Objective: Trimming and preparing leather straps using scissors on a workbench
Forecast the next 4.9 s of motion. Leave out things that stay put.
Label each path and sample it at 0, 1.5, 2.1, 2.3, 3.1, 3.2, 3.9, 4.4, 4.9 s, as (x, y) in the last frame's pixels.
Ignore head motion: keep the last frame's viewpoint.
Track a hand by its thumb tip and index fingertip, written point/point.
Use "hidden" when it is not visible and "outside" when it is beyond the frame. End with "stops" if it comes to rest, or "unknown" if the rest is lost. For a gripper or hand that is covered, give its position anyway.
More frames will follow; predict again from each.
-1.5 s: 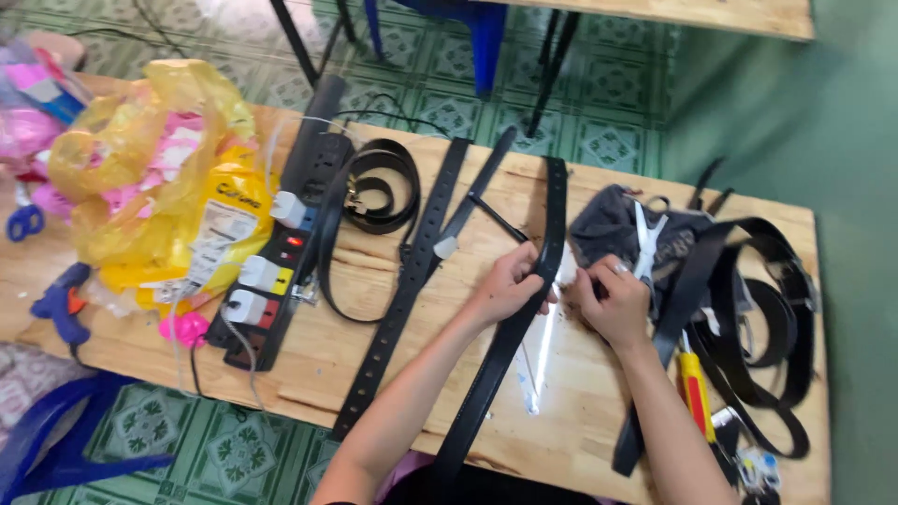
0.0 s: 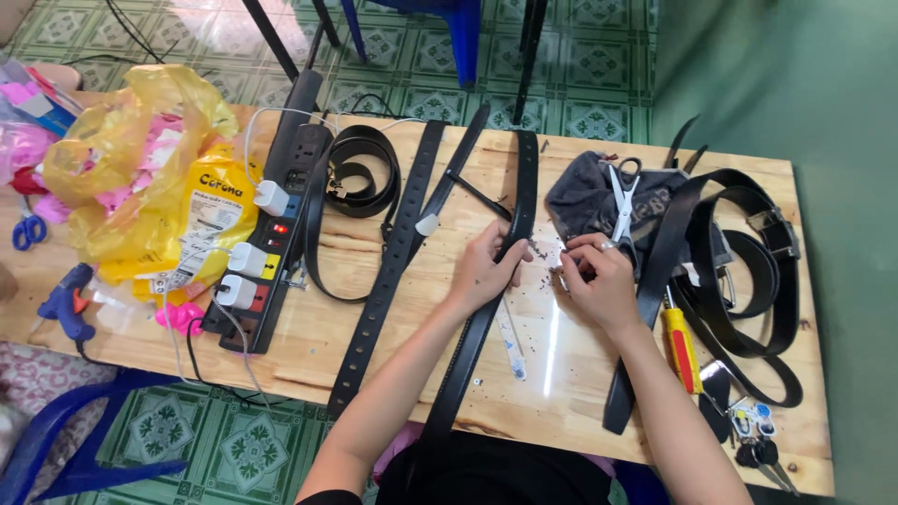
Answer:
black leather belt strap with stitched edges: (485, 309) (485, 303) (486, 282) (488, 280) (483, 285) (480, 280) (475, 287) (482, 285) (488, 290)
black-handled metal scissors: (623, 210) (623, 210) (623, 210) (623, 208) (552, 244) (543, 245) (535, 236) (547, 244) (553, 251)
left hand: (523, 241)/(521, 247) (495, 239)/(510, 244) (492, 226)/(506, 229) (492, 226)/(505, 229) (487, 223)/(503, 220) (483, 217)/(501, 214) (487, 220)/(504, 213) (494, 221)/(513, 214) (503, 229)/(520, 218)
right hand: (561, 254)/(566, 261) (557, 254)/(562, 261) (565, 243)/(569, 252) (608, 228)/(616, 231) (561, 264)/(565, 236) (561, 261)/(560, 242) (553, 255)/(550, 238) (552, 264)/(553, 246) (552, 261)/(555, 243)

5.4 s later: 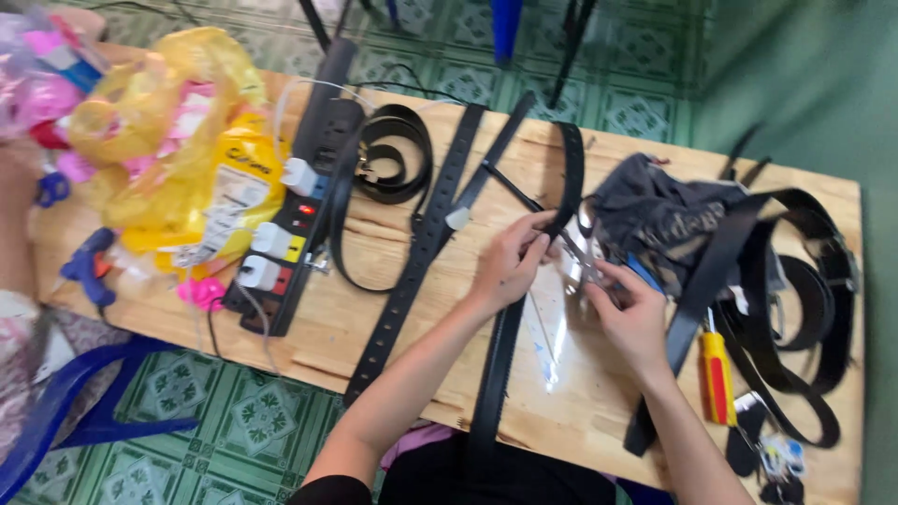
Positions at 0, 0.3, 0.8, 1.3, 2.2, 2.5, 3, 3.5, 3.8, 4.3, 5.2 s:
black leather belt strap with stitched edges: (511, 311) (483, 302) (477, 297) (476, 296) (496, 289) (497, 285) (509, 290) (532, 297) (493, 279) (502, 288) (517, 289)
black-handled metal scissors: (584, 261) (593, 264) (595, 270) (593, 268) (603, 264) (595, 265) (602, 268) (604, 263) (618, 264) (652, 240) (641, 257)
left hand: (548, 237)/(559, 214) (532, 220)/(540, 204) (546, 234)/(549, 212) (545, 235)/(549, 214) (531, 221)/(541, 211) (550, 240)/(552, 222) (555, 245)/(560, 227) (555, 240)/(568, 217) (492, 204)/(501, 188) (506, 203)/(523, 204) (538, 224)/(555, 228)
right hand: (588, 287)/(592, 264) (597, 287)/(606, 264) (599, 285)/(606, 265) (597, 287)/(603, 267) (605, 281)/(613, 261) (603, 283)/(608, 261) (612, 286)/(612, 263) (617, 290)/(612, 264) (630, 286)/(630, 259) (648, 266)/(660, 240) (621, 274)/(712, 230)

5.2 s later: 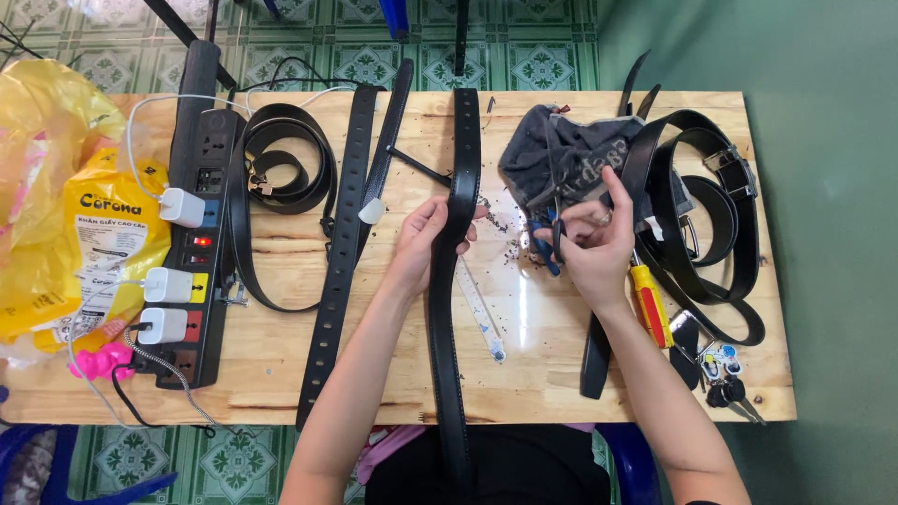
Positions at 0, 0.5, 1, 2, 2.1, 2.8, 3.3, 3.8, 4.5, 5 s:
black leather belt strap with stitched edges: (442, 274) (444, 274) (445, 274) (436, 272) (435, 272) (431, 279) (433, 278) (435, 283) (433, 284) (431, 290)
black-handled metal scissors: (557, 210) (562, 204) (541, 209) (511, 224) (508, 226) (513, 225) (510, 225) (498, 226) (493, 227) (506, 219)
left hand: (446, 202)/(465, 202) (445, 201)/(467, 199) (440, 201)/(462, 199) (442, 199)/(457, 195) (442, 199)/(455, 194) (449, 199)/(462, 190) (452, 205)/(455, 186) stops
right hand: (539, 233)/(611, 170) (553, 217)/(568, 198) (540, 223)/(538, 213) (525, 253)/(515, 219) (527, 258)/(513, 222) (526, 262)/(518, 216) (525, 263)/(515, 220) (514, 264)/(500, 220) (492, 258)/(489, 216) (521, 213)/(501, 199)

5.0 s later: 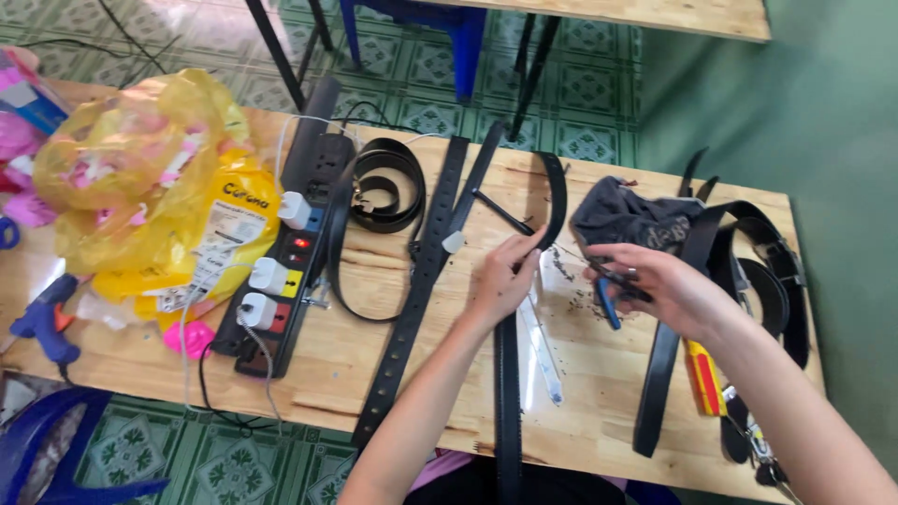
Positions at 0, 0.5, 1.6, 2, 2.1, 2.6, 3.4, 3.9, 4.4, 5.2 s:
black-handled metal scissors: (596, 267) (592, 257) (574, 258) (576, 248) (575, 247) (576, 241) (570, 241) (571, 240) (565, 236) (577, 243)
left hand: (534, 252)/(546, 227) (532, 256)/(542, 229) (533, 260)/(542, 221) (526, 262)/(535, 219) (528, 259)/(535, 218) (525, 259)/(536, 215) (518, 252)/(532, 222) (514, 239)/(527, 221) (514, 234)/(528, 215) (499, 235)/(530, 222)
right hand: (616, 263)/(591, 249) (588, 267)/(588, 251) (571, 238)/(563, 251) (597, 287)/(582, 227) (604, 282)/(580, 248) (585, 254)/(561, 234) (612, 242)/(595, 230) (595, 262)/(593, 240) (595, 257)/(580, 234) (616, 261)/(611, 232)

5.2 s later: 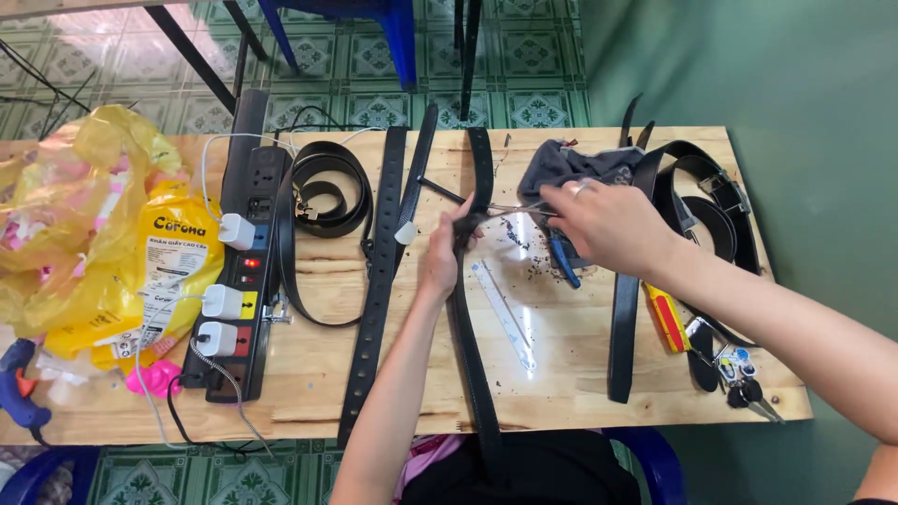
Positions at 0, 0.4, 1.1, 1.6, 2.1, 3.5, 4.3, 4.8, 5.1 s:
black leather belt strap with stitched edges: (456, 297) (457, 298) (463, 300) (471, 273) (467, 303) (466, 299) stops
left hand: (443, 216)/(473, 196) (463, 217)/(473, 193) (488, 219)/(483, 170) (496, 233)/(508, 176) (511, 220)/(505, 175) (491, 221)/(481, 195) (471, 203)/(470, 194) stops
right hand: (553, 219)/(543, 192) (530, 236)/(522, 203) (515, 314)/(516, 298) (428, 366)/(370, 349) (476, 335)/(423, 325) (465, 366)/(415, 325) (482, 324)/(447, 281) (477, 348)/(436, 315) (550, 247)/(545, 227)

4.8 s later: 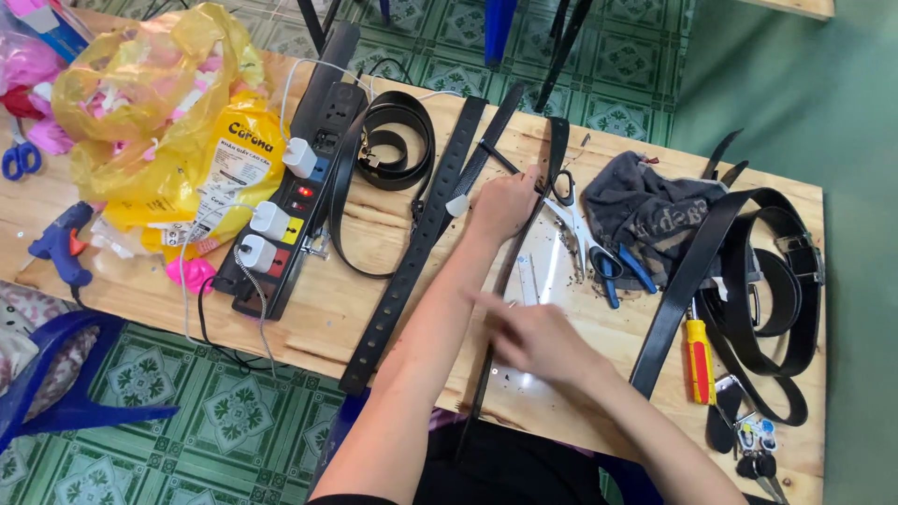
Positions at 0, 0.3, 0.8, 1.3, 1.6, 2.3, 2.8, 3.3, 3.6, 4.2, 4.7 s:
left hand: (529, 190)/(530, 181) (526, 189)/(528, 179) (532, 197)/(540, 188) (531, 201)/(535, 193) (538, 211)/(538, 205) (537, 217)/(535, 211) (538, 216)/(534, 211) (537, 211)/(543, 205) (537, 208)/(546, 200) stops
right hand: (499, 335)/(470, 291) (601, 258)/(603, 236) (610, 255)/(608, 241) (632, 251)/(639, 244) (649, 249)/(651, 246) (647, 250)/(649, 247) (645, 252)/(651, 246) (620, 275)/(618, 260) (624, 272)/(616, 263) (614, 269)/(600, 261) (603, 246)/(586, 243)

